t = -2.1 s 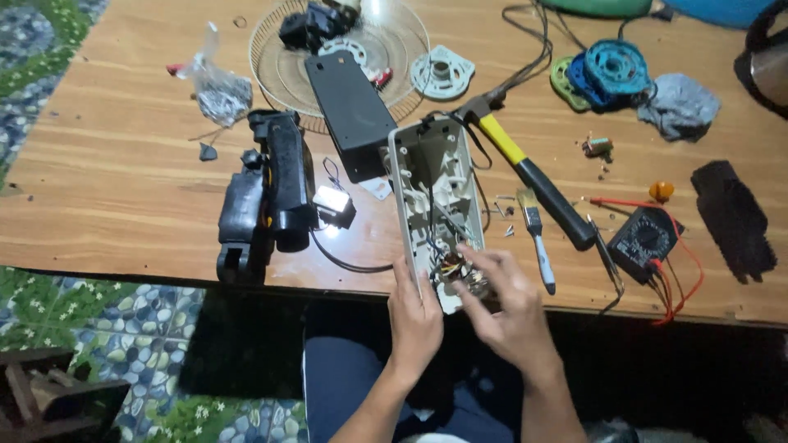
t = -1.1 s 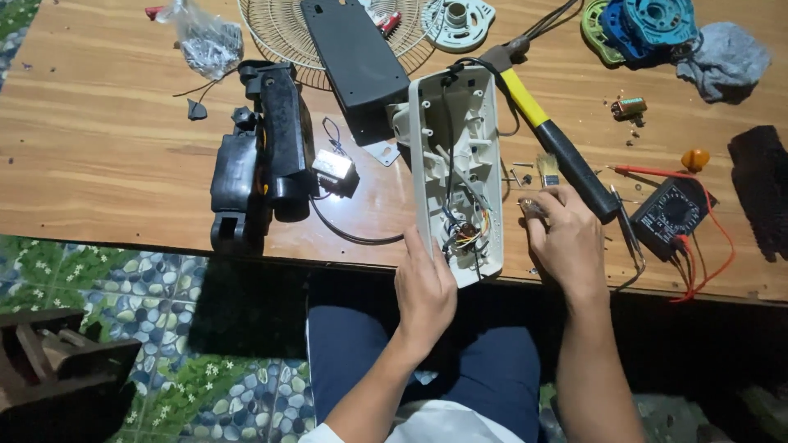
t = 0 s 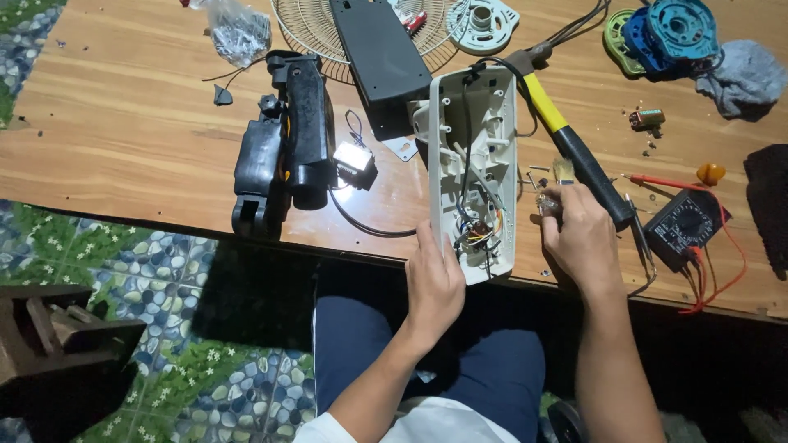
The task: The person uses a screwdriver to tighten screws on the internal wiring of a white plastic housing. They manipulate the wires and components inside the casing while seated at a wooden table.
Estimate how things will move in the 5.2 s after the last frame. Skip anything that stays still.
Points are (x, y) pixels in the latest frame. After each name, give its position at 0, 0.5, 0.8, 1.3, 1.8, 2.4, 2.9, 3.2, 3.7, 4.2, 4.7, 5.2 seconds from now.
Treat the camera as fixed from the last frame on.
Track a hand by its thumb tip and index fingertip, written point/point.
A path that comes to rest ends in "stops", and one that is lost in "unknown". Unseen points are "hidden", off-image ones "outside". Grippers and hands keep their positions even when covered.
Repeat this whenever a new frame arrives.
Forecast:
clear-handled screwdriver: (548, 204) (551, 204) (550, 208) (581, 231) (538, 232) (536, 239) (492, 236) (491, 233) (498, 221) (492, 229) (491, 235) (565, 222)
right hand: (550, 211)/(547, 197) (553, 210)/(550, 197) (551, 214)/(548, 202) (574, 236)/(574, 221) (536, 237)/(529, 223) (521, 232)/(513, 226) (496, 235)/(477, 221) (498, 235)/(473, 213) (476, 226)/(474, 212) (491, 231)/(478, 211) (496, 237)/(473, 211) (544, 216)/(533, 206)

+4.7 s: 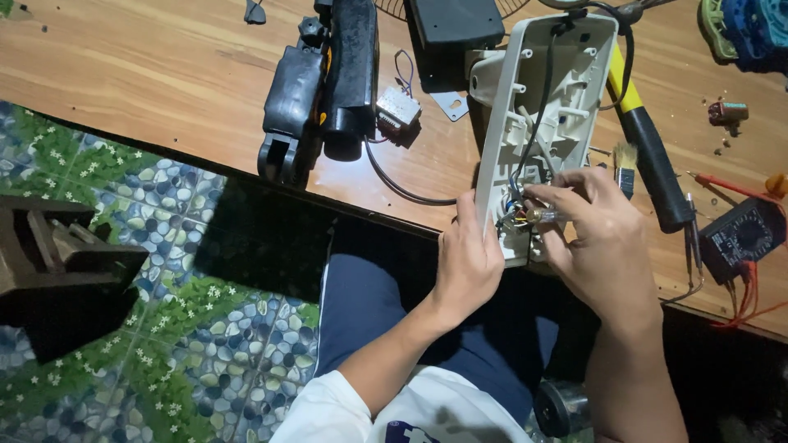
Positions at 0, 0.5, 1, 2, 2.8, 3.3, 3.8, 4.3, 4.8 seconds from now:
clear-handled screwdriver: (545, 215) (656, 215) (620, 258) (599, 252) stops
right hand: (550, 218)/(532, 186) (632, 204)/(616, 190) (613, 251)/(667, 244) (583, 247)/(616, 250) (577, 251)/(611, 250) (584, 253)/(617, 254) (589, 252)/(619, 253) (586, 246)/(615, 250) (582, 242)/(611, 251)

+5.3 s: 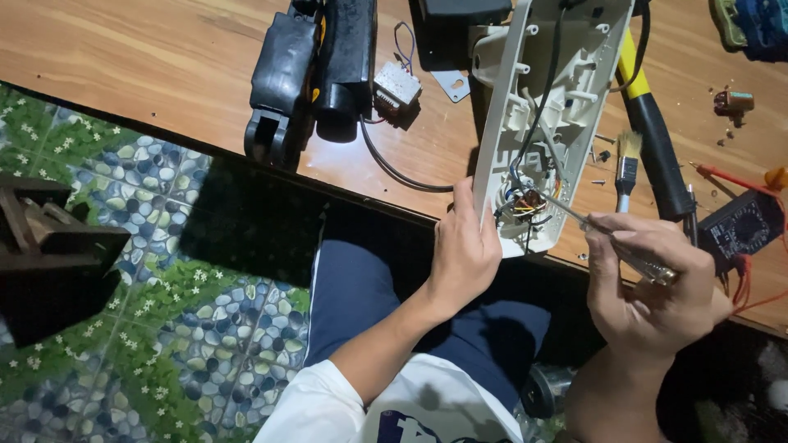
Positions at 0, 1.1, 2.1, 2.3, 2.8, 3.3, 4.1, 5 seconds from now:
clear-handled screwdriver: (612, 241) (609, 243) (610, 232) (609, 239) (592, 240) (598, 227) stops
right hand: (593, 228)/(628, 243) (586, 219)/(624, 239) (608, 230)/(633, 221) (594, 228)/(630, 253) (583, 246)/(611, 236) (588, 228)/(617, 232) (588, 239)/(623, 240) (583, 234)/(623, 221)

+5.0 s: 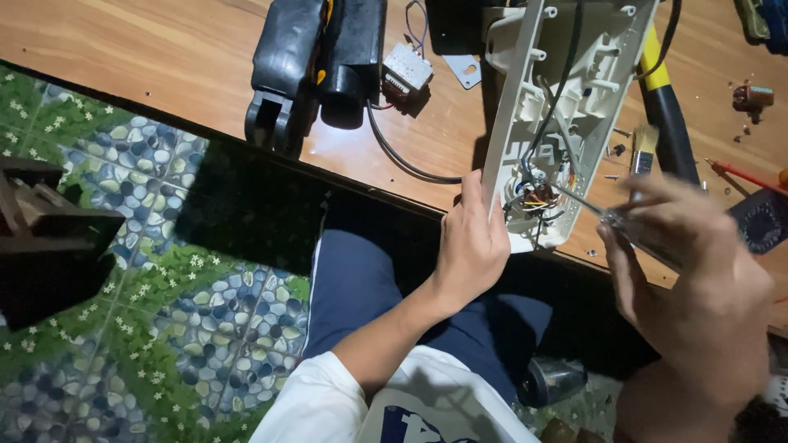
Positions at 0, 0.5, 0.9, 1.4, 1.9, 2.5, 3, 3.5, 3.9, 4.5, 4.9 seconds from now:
white plastic housing with wiring: (566, 111) (566, 111) (569, 112) (565, 111) (566, 111) (568, 112) (572, 112) (551, 117) (540, 132) (551, 134) (546, 130)
clear-handled screwdriver: (621, 224) (617, 217) (611, 215) (619, 223) (613, 220) (610, 220) (605, 216) (613, 222) (607, 204) (726, 242) (661, 246)
right hand: (603, 231)/(649, 219) (598, 217)/(638, 228) (596, 212)/(643, 219) (596, 230)/(654, 213) (597, 234)/(616, 225) (597, 218)/(628, 222) (595, 215)/(620, 215) (590, 243)/(618, 219) (587, 230)/(612, 209) (725, 251)/outside (657, 243)/(729, 252)

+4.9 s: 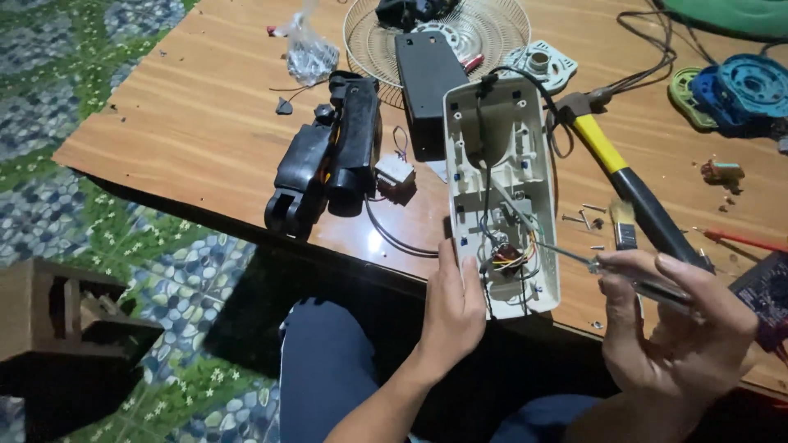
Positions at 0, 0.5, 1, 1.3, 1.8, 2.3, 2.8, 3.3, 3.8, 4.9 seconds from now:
clear-handled screwdriver: (612, 273) (575, 272) (570, 269) (565, 267) (538, 277) (536, 274) (543, 262) (554, 261) stops
right hand: (612, 274)/(670, 266) (570, 285)/(605, 259) (557, 279)/(590, 256) (559, 273)/(587, 253) (566, 318)/(560, 260) (566, 317)/(558, 268) (580, 297)/(583, 246) (581, 279)/(591, 274) (561, 265)/(589, 272) (564, 269)/(597, 275)

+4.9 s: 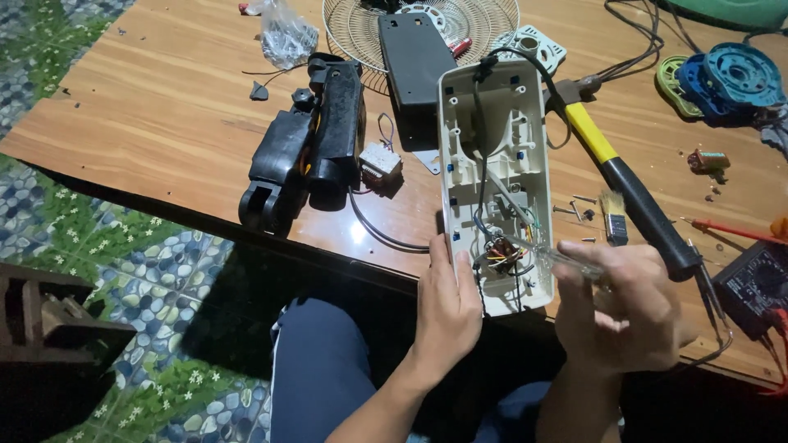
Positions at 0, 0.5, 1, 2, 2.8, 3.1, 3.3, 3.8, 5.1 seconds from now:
clear-handled screwdriver: (559, 258) (557, 260) (555, 263) (551, 260) (648, 230) (651, 245) (643, 246) (630, 243) (548, 277)
small metal screw: hidden hidden hidden (587, 240) (587, 240) (587, 240) (587, 240) (589, 225) (497, 281)
left hand: (462, 254)/(469, 243) (460, 254)/(468, 246) (461, 254)/(469, 248) (462, 254)/(468, 247) (459, 255)/(440, 209) (459, 252)/(452, 216) (458, 253)/(457, 224) (459, 251)/(450, 215) (457, 252)/(452, 222)
right hand: (567, 267)/(604, 273) (583, 275)/(588, 265) (574, 282)/(575, 277) (570, 272)/(581, 269) (647, 225)/(627, 199) (627, 237)/(625, 226) (616, 241)/(616, 227) (596, 230)/(601, 229) (506, 285)/(511, 274)

